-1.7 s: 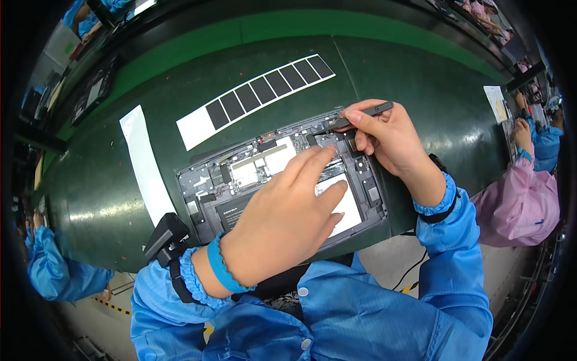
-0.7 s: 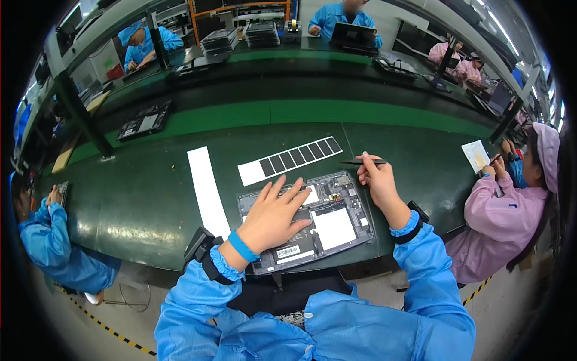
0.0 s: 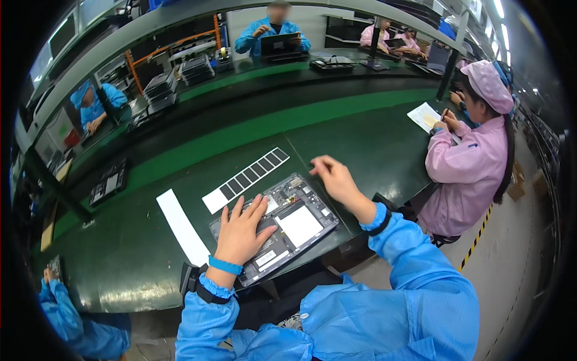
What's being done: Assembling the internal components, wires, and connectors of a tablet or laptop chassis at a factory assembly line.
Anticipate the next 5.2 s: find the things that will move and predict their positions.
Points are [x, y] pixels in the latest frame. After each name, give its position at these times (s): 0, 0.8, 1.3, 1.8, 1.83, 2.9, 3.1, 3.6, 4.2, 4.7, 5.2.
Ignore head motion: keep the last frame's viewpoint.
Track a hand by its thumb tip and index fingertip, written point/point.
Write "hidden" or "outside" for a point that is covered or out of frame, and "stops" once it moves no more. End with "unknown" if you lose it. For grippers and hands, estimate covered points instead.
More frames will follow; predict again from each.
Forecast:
open gray tablet chassis: [275, 228] [284, 226] [284, 116] [255, 119] [255, 120] [240, 128] stops
black tweezers: [316, 169] [334, 190] hidden hidden hidden [303, 138] [308, 138] hidden hidden [309, 123] [307, 127]
left hand: [274, 228]/[265, 199] [269, 224]/[267, 196] [258, 219]/[239, 196] [262, 220]/[243, 198] [262, 220]/[244, 198] [184, 190]/[167, 178] [188, 194]/[169, 181] [191, 192]/[174, 180] [191, 194]/[178, 181] unknown
right hand: [317, 163]/[314, 162] [328, 205]/[328, 181] [327, 108]/[333, 98] [292, 113]/[295, 104] [292, 113]/[295, 104] [293, 157]/[297, 135] [298, 149]/[301, 136] [304, 150]/[305, 139] [302, 152]/[304, 140] [300, 143]/[305, 126] [298, 144]/[303, 131]

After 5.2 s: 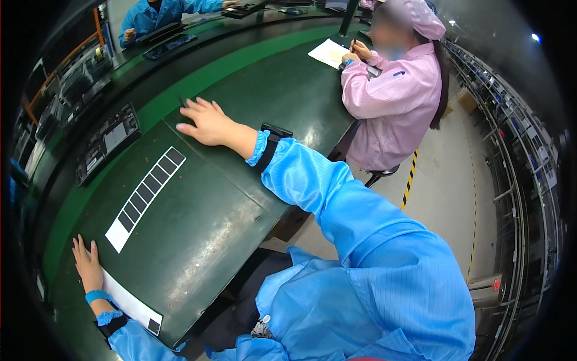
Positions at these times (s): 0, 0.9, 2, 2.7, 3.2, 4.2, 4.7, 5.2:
black tweezers: [185, 104] [189, 114] [187, 114] [186, 106] [186, 100] [183, 127] stops
right hand: [179, 129]/[183, 110] [187, 132]/[190, 117] [187, 138]/[189, 118] [186, 138]/[186, 114] [187, 108]/[183, 104] [178, 137]/[190, 142] [173, 149]/[193, 155] [166, 185]/[140, 158]

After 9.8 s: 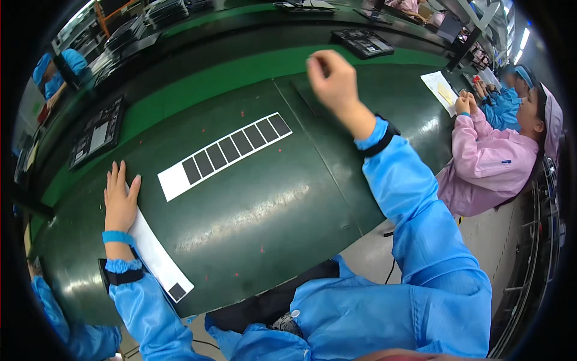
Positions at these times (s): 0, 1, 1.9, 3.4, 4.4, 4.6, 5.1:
open gray tablet chassis: [362, 42] [358, 41] [324, 198] [248, 238] stops
black tweezers: [304, 99] [304, 99] [304, 99] [206, 104] [206, 118] [205, 124] [206, 131]
right hand: [310, 61]/[313, 58] [359, 52]/[363, 44] [311, 249]/[308, 231] [214, 109]/[212, 93] [191, 121]/[200, 123] [195, 125]/[204, 127] [195, 130]/[203, 131]

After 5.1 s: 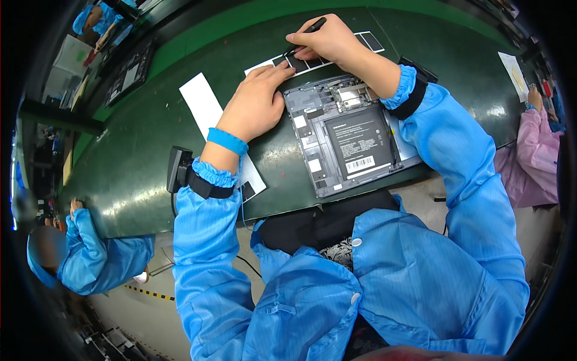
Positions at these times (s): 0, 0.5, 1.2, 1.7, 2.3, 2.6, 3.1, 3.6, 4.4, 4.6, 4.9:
black tweezers: [305, 37] [304, 35] [307, 34] [310, 33] [398, 58] [404, 62] [407, 59] [408, 62] [407, 64] [407, 64] [412, 66]
small black tape piece: [279, 60] [279, 60] [279, 60] [279, 59] [362, 74] [371, 76] [371, 73] [370, 77] [367, 75] hidden hidden
left hand: [273, 91]/[291, 69] [272, 93]/[291, 68] [271, 94]/[288, 67] [272, 94]/[288, 70] [307, 64]/[305, 62] [359, 78]/[345, 85] [362, 78]/[352, 85] [363, 76]/[349, 88] [360, 78]/[346, 90] [360, 79]/[345, 91] [360, 81]/[342, 93]
right hand: [288, 38]/[295, 41] [288, 39]/[291, 40] [288, 37]/[297, 41] [292, 36]/[291, 36] [389, 51]/[383, 55] [398, 56]/[390, 58] [398, 57]/[387, 57] [393, 61]/[386, 62] [388, 64]/[383, 67] [388, 64]/[382, 68] [387, 69]/[382, 68]

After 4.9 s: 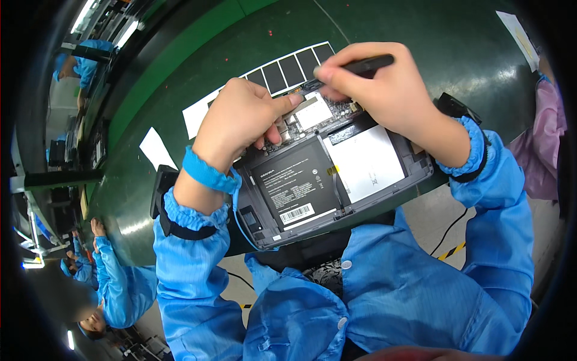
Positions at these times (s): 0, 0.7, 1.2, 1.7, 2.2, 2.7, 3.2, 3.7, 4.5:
black tweezers: [353, 69] [333, 51] [217, 189] [218, 201] [214, 199] [291, 85] [305, 105] [302, 101] [296, 95]
small black tape piece: [204, 242] [204, 242] [204, 242] [204, 242] [205, 240] [233, 149] [248, 151] [251, 144] hidden
left hand: [299, 99]/[276, 123] [200, 218]/[191, 207] [221, 221]/[211, 215] [221, 225]/[212, 214] [219, 226]/[210, 215] [229, 215]/[223, 207] [285, 195]/[286, 176] [282, 195]/[284, 176] [278, 184]/[271, 154]
right hand: [323, 80]/[322, 75] [315, 39]/[311, 41] [210, 200]/[219, 188] [211, 211]/[218, 199] [206, 209]/[207, 200] [276, 89]/[274, 83] [289, 111]/[288, 107] [291, 96]/[288, 96] [284, 94]/[281, 90]

